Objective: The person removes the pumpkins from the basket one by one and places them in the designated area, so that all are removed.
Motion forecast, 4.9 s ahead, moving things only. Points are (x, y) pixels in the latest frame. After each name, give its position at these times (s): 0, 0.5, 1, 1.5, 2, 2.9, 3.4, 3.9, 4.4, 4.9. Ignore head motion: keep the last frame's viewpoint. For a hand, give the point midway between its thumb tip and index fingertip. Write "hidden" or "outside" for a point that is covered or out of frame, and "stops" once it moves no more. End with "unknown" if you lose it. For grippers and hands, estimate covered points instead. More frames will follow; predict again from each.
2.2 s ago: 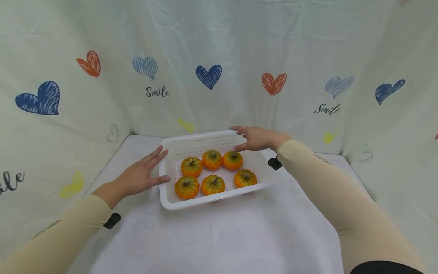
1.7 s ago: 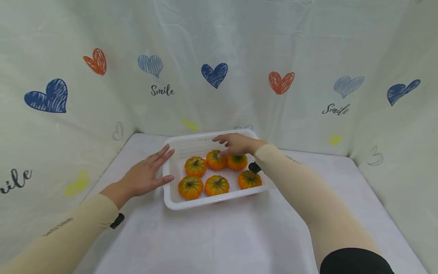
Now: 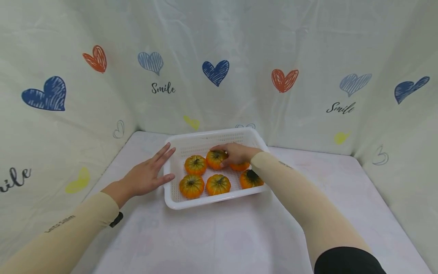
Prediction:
small orange pumpkin: (217, 160) (215, 160) (214, 161) (221, 151) (241, 144) (289, 137) (291, 152) (290, 162) stops
right hand: (212, 160) (211, 160) (210, 161) (216, 151) (237, 142) (286, 135) (288, 150) (288, 159) (290, 160) (291, 161)

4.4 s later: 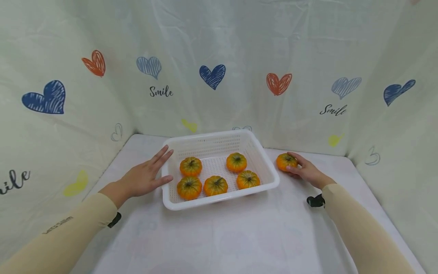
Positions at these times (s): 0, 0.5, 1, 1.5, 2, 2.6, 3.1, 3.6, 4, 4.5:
right hand: (286, 161) (286, 161) (287, 161) (289, 162) (297, 158) (277, 122) (224, 125) (196, 145) (189, 158) (185, 166)

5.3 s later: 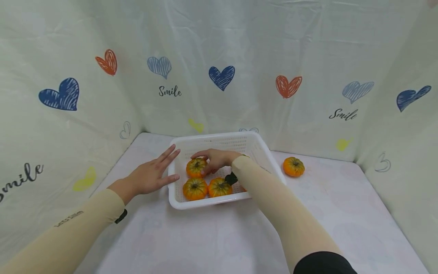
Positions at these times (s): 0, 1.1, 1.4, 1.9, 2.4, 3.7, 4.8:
small orange pumpkin: (196, 168) (205, 156) (207, 154) (219, 151) (232, 148) (279, 142) (318, 163)
right hand: (192, 168) (200, 154) (201, 152) (213, 148) (227, 145) (276, 138) (317, 158)

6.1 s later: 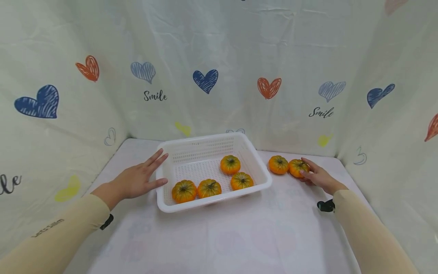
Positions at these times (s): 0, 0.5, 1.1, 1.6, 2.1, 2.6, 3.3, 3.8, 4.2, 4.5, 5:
small orange pumpkin: (230, 165) (230, 165) (230, 165) (230, 165) (230, 165) (225, 166) (222, 168) (222, 168) (222, 161) (222, 155) (229, 148)
right hand: (300, 166) (306, 169) (263, 126) (225, 146) (223, 157) (222, 165) (217, 166) (216, 167) (216, 161) (217, 154) (225, 145)

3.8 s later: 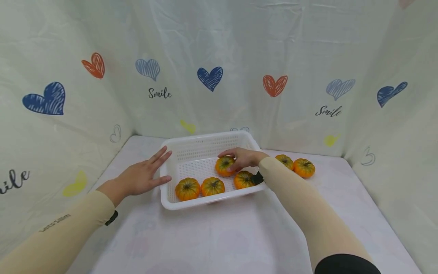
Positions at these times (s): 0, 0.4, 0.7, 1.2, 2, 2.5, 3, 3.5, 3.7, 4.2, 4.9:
small orange pumpkin: (226, 167) (226, 160) (227, 154) (233, 146) (266, 137) (294, 142) (308, 149) (324, 155) (327, 157) (328, 165) (324, 170)
right hand: (220, 165) (220, 159) (221, 153) (229, 144) (265, 135) (294, 139) (308, 145) (323, 151) (326, 153) (327, 161) (326, 167)

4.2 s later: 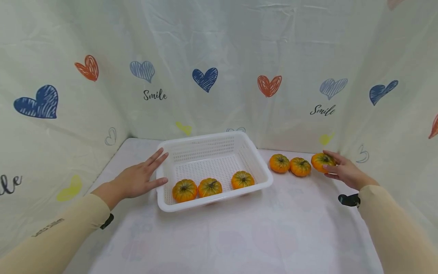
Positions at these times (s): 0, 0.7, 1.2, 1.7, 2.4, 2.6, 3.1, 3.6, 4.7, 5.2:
small orange pumpkin: (323, 163) (320, 169) (317, 168) stops
right hand: (322, 159) (321, 166) (318, 165) (318, 165) (320, 166) (322, 168) (327, 147) (275, 127) (185, 167) (181, 184)

